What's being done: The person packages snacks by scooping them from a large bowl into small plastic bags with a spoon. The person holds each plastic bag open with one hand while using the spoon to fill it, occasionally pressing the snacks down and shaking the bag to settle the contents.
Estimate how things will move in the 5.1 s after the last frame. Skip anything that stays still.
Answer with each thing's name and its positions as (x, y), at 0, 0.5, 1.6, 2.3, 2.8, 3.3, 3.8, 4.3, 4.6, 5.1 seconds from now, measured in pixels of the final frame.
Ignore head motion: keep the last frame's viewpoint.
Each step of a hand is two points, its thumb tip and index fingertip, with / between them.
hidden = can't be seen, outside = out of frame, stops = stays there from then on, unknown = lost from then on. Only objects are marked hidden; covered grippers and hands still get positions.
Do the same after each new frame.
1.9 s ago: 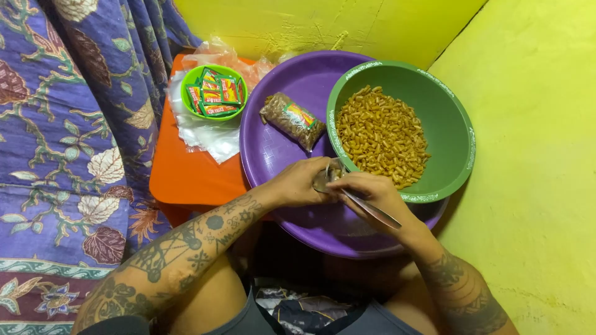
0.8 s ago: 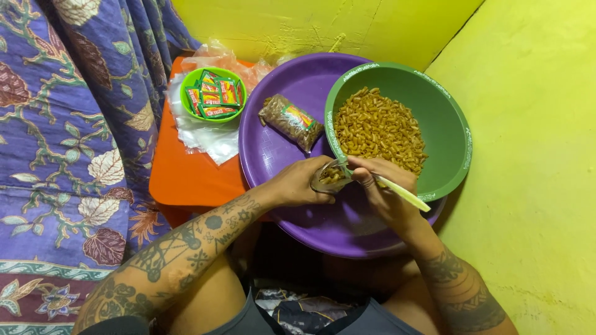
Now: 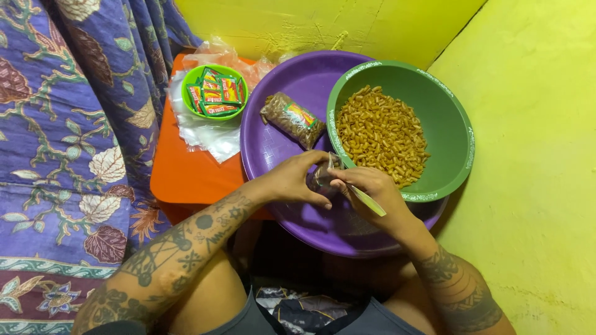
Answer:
metal spoon: (354, 191) (409, 154) (422, 151) (435, 128) (442, 116) (427, 93) (376, 110) (395, 147) (389, 145) (390, 119)
open clear plastic snack bag: (325, 177) (332, 178) (329, 174) (327, 176) (330, 176) (338, 186) (345, 192) (330, 184) stops
left hand: (326, 208)/(331, 160) (338, 209)/(340, 173) (331, 203)/(335, 171) (328, 201)/(332, 153) (331, 208)/(339, 165) (334, 213)/(336, 183) (334, 213)/(336, 187) (325, 215)/(333, 180) (327, 216)/(335, 183) (328, 221)/(336, 186)
right hand: (336, 181)/(329, 173) (388, 144)/(384, 140) (411, 156)/(419, 164) (426, 122)/(428, 121) (443, 112)/(440, 115) (424, 89)/(421, 86) (357, 115)/(352, 110) (384, 149)/(381, 150) (380, 149)/(377, 143) (386, 116)/(382, 115)

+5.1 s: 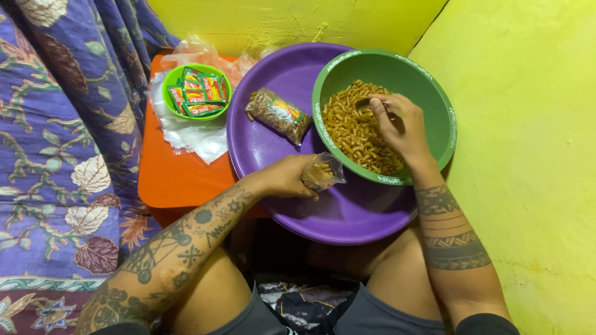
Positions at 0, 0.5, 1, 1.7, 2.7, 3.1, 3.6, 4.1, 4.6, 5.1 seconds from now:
metal spoon: (377, 103) (366, 129) (389, 125) (403, 125) (407, 128) (375, 139) (407, 123) (393, 126) (384, 152) (408, 125)
left hand: (322, 208)/(328, 173) (318, 207)/(325, 173) (325, 201)/(329, 169) (324, 200)/(330, 167) (319, 196)/(323, 167) stops
right hand: (372, 101)/(369, 100) (354, 137)/(341, 136) (377, 126)/(360, 122) (391, 127)/(379, 121) (393, 130)/(378, 125) (364, 147)/(355, 144) (391, 123)/(382, 117) (379, 130)/(370, 125) (370, 163)/(363, 163) (389, 126)/(381, 128)

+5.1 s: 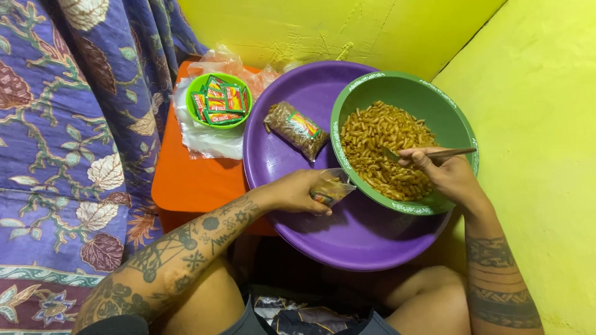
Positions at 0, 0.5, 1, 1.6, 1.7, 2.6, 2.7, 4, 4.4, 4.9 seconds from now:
metal spoon: (428, 154) (419, 161) (421, 160) (417, 160) (425, 155) (425, 154) (423, 160) (387, 173) (418, 155) (386, 167)
right hand: (409, 154)/(400, 155) (405, 163)/(403, 178) (408, 158)/(401, 178) (415, 166)/(411, 159) (418, 156)/(414, 159) (409, 157)/(405, 156) (402, 163)/(399, 165) (388, 178)/(385, 174) (404, 162)/(405, 162) (377, 172)/(375, 169)

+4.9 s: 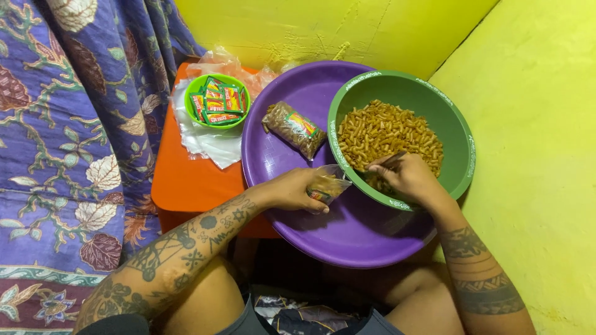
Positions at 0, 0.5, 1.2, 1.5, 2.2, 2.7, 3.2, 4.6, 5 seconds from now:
metal spoon: (383, 165) (431, 144) (406, 151) (419, 148) (431, 149) (397, 165) (372, 191) (363, 200) (358, 203)
right hand: (374, 170)/(372, 167) (410, 147)/(406, 151) (401, 157)/(398, 153) (408, 154)/(405, 153) (426, 148)/(422, 147) (388, 168)/(381, 164) (362, 190)/(352, 183) (355, 200)/(344, 197) (343, 204)/(333, 193)

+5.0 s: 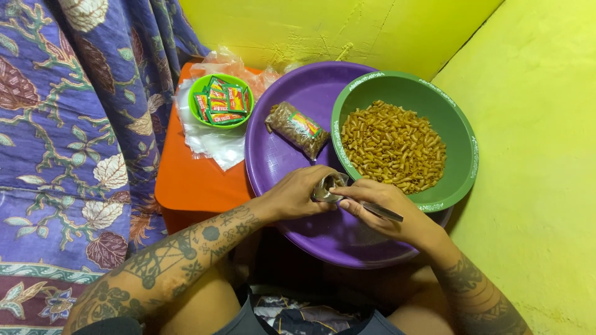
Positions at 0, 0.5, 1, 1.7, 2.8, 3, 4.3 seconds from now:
metal spoon: (359, 202) (361, 202) (402, 177) (446, 145) (423, 152) (404, 163) (416, 152)
right hand: (345, 203)/(335, 192) (347, 197)/(334, 187) (383, 170)/(373, 161) (436, 146)/(432, 148) (415, 148)/(414, 149) (397, 161)/(395, 161) (406, 151)/(398, 156)

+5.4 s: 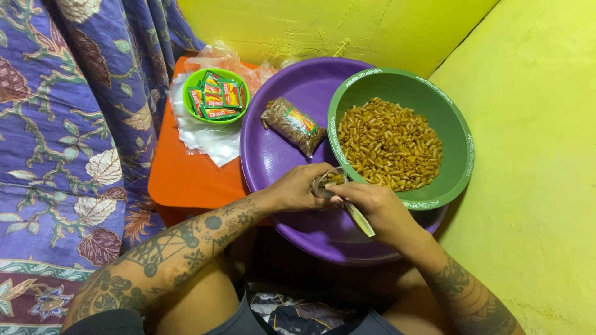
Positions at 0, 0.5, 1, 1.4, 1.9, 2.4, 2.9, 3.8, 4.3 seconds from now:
metal spoon: (346, 205) (356, 201) (349, 209) (354, 203) (354, 204) (367, 202) (360, 203) (360, 207) (351, 206)
open clear plastic snack bag: (329, 183) (328, 183) (329, 183) (329, 184) (327, 182) (330, 183) (329, 186) (320, 194) (327, 188)
left hand: (333, 206)/(337, 177) (333, 206)/(337, 178) (334, 206)/(337, 177) (331, 206)/(335, 178) (332, 208)/(337, 176) (333, 211)/(336, 179) (330, 209)/(337, 172) (323, 185)/(331, 180) (322, 220)/(328, 183)
right hand: (339, 204)/(330, 190) (340, 195)/(328, 187) (334, 208)/(324, 192) (341, 202)/(330, 192) (340, 200)/(326, 190) (350, 195)/(337, 183) (343, 198)/(330, 186) (343, 202)/(331, 187) (338, 200)/(327, 187)

